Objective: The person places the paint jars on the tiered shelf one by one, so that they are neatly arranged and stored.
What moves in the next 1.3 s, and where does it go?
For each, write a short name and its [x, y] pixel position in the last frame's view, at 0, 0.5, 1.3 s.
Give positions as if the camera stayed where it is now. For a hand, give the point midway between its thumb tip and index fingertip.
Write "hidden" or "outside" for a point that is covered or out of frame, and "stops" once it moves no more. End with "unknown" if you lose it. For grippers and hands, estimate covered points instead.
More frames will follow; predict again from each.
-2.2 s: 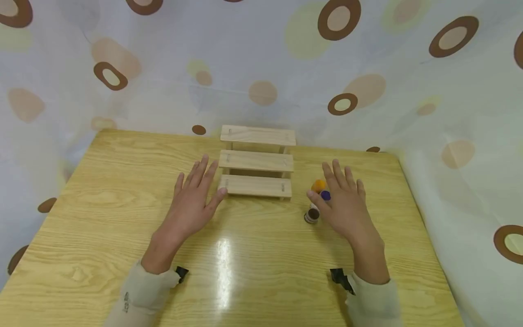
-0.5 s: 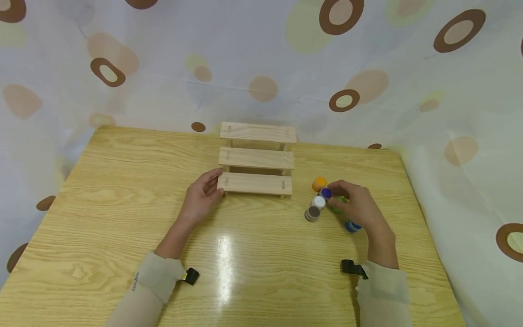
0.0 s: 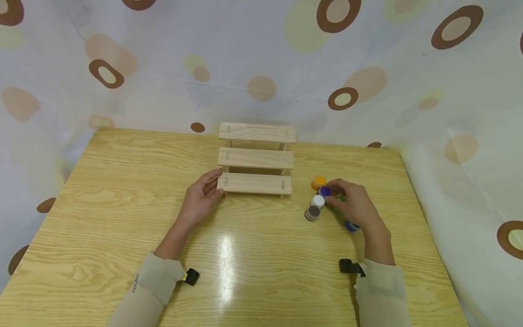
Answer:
purple paint jar: [325, 193] [328, 189] [323, 181]
right hand: [328, 191] [332, 189] [328, 180]

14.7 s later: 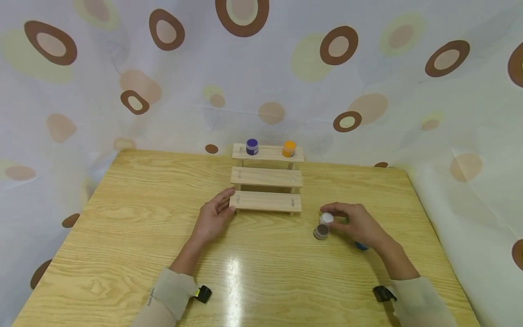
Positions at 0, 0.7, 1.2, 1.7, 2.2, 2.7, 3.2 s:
white paint jar: [326, 219] [324, 202] [302, 188] [284, 181] [266, 174] [255, 173] [254, 172]
right hand: [328, 215] [325, 200] [305, 185] [288, 177] [270, 169] [259, 169] [258, 170]

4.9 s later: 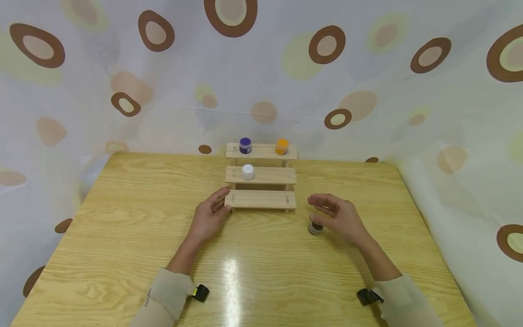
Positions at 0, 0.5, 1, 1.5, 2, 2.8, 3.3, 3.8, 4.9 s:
dark brown paint jar: [315, 228] [315, 228] [315, 226] [315, 218] [316, 199] [297, 177] [287, 169] [283, 171] [282, 173]
right hand: [315, 206] [318, 220] [318, 224] [318, 216] [319, 198] [300, 176] [290, 168] [286, 170] [293, 173]

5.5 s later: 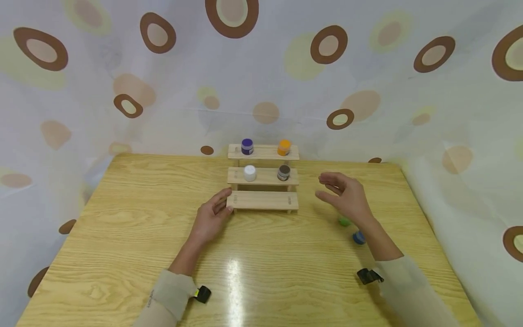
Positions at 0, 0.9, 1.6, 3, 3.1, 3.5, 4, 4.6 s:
green paint jar: [344, 221] [344, 221] [347, 218] [333, 200] [328, 199] [303, 194] [278, 190] [254, 193]
right hand: [323, 183] [347, 204] [347, 215] [334, 197] [328, 196] [304, 192] [282, 188] [258, 192]

